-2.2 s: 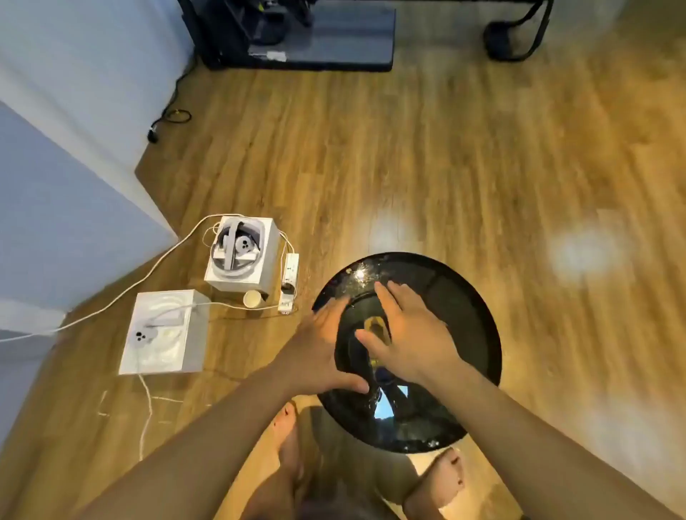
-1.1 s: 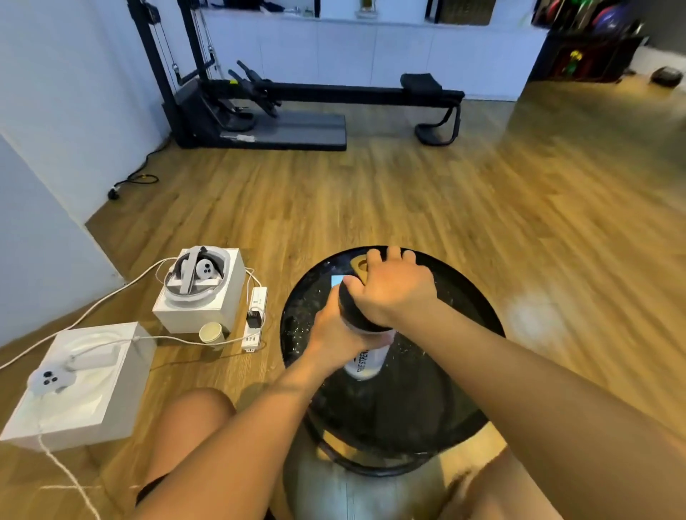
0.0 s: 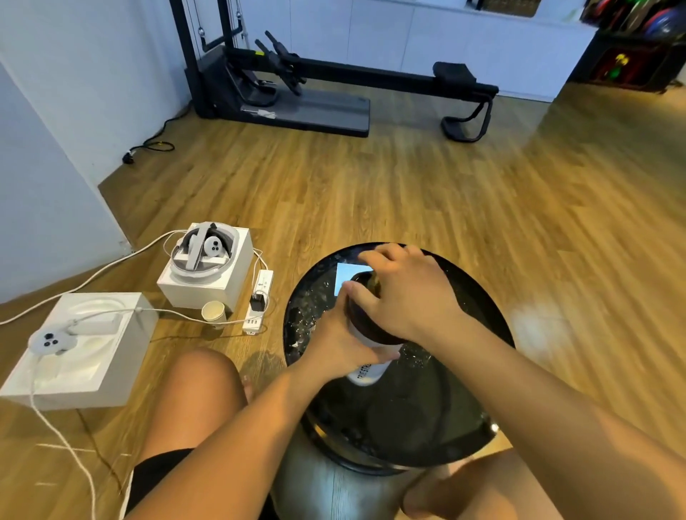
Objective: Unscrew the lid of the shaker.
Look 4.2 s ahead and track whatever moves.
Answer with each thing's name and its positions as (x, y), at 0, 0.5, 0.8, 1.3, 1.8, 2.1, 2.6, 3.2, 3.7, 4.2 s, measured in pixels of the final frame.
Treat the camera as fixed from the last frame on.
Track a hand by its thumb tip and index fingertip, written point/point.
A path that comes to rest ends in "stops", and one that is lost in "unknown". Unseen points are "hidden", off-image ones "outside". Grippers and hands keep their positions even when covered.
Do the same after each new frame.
left hand: (401, 356)/(366, 294) (398, 356)/(371, 296) (398, 354)/(367, 291) (399, 353)/(368, 297) (390, 347)/(373, 309) (400, 357)/(369, 280) (401, 343)/(367, 303) (405, 356)/(377, 294) (406, 353)/(374, 299) (408, 356)/(371, 305)
right hand: (349, 285)/(362, 268) (355, 292)/(351, 284) (365, 291)/(357, 274) (361, 279)/(377, 265) (344, 278)/(352, 263) (356, 301)/(350, 285) (349, 284)/(387, 249) (348, 303)/(382, 269) (351, 289)/(381, 264) (349, 292)/(379, 266)

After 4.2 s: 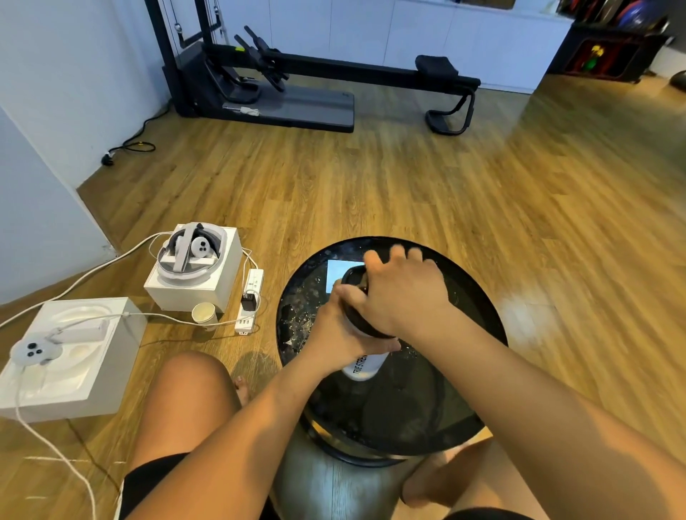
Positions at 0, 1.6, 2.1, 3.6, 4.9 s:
left hand: (402, 347)/(364, 299) (370, 333)/(369, 306) (372, 324)/(369, 300) (394, 338)/(365, 298) (399, 344)/(365, 285)
right hand: (341, 285)/(371, 259) (337, 300)/(336, 280) (337, 308)/(349, 308) (340, 280)/(359, 262) (354, 284)/(363, 262)

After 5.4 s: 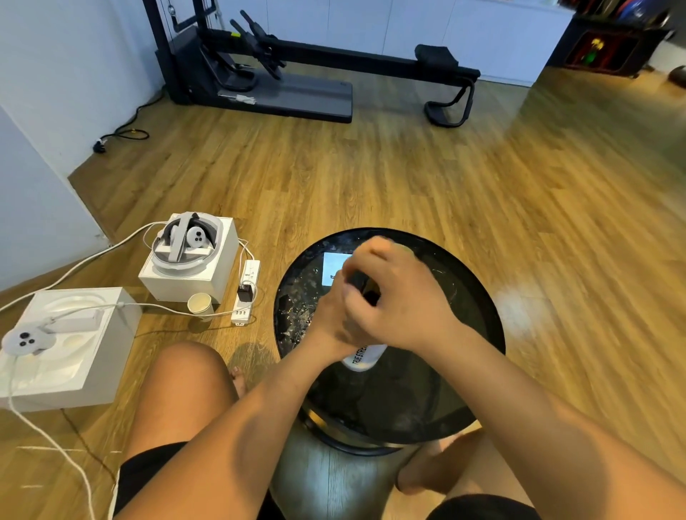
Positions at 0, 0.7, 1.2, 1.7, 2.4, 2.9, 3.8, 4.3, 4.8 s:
left hand: (385, 319)/(366, 285) (387, 318)/(370, 290) (377, 320)/(359, 291) (375, 338)/(362, 293) (376, 335)/(367, 291) (364, 336)/(363, 299) (376, 320)/(367, 298) (386, 329)/(361, 284) (395, 334)/(361, 283)
right hand: (343, 284)/(345, 275) (341, 286)/(338, 271) (334, 287)/(361, 300) (350, 284)/(354, 280) (330, 290)/(357, 301) (318, 289)/(324, 241) (320, 296)/(329, 289) (324, 286)/(320, 262) (334, 278)/(341, 247)

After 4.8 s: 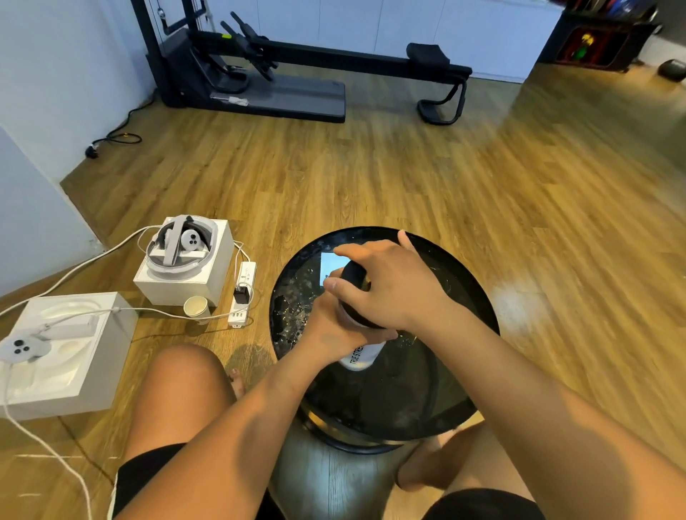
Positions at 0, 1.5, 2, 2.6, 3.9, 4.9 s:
left hand: (390, 331)/(355, 282) (390, 319)/(373, 284) (384, 318)/(368, 287) (379, 317)/(365, 285) (397, 334)/(359, 284) (387, 332)/(360, 289)
right hand: (326, 277)/(334, 246) (330, 268)/(330, 235) (318, 287)/(315, 256) (317, 290)/(317, 259) (360, 275)/(350, 236) (365, 299)/(366, 279)

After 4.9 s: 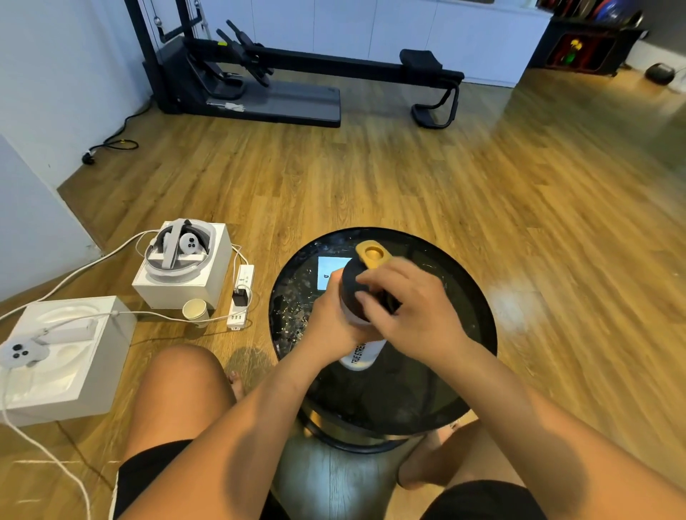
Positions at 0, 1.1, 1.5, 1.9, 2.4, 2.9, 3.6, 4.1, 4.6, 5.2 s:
right hand: (364, 292)/(364, 273) (390, 271)/(358, 277) (341, 271)/(379, 268) (339, 301)/(322, 262) (332, 292)/(330, 253) (339, 291)/(365, 240) (335, 316)/(341, 262) (332, 293)/(349, 242) (338, 290)/(347, 246) (359, 290)/(336, 239)

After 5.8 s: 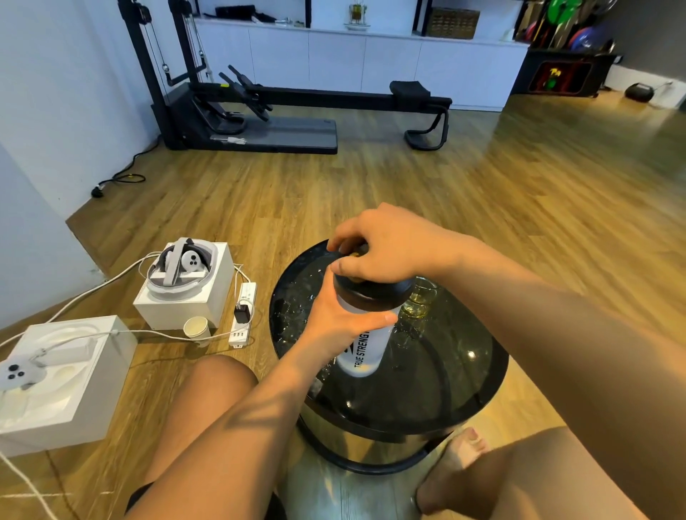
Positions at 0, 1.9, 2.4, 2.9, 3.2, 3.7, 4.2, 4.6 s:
left hand: (396, 317)/(360, 259) (392, 321)/(360, 277) (387, 322)/(357, 278) (387, 317)/(356, 274) (388, 317)/(358, 274) (393, 319)/(363, 266) (398, 322)/(354, 259) (403, 321)/(355, 269)
right hand: (330, 260)/(324, 252) (300, 278)/(307, 264) (337, 263)/(364, 245) (330, 281)/(354, 240) (355, 311)/(330, 271) (334, 268)/(318, 242) (345, 289)/(339, 226) (334, 270)/(345, 227)

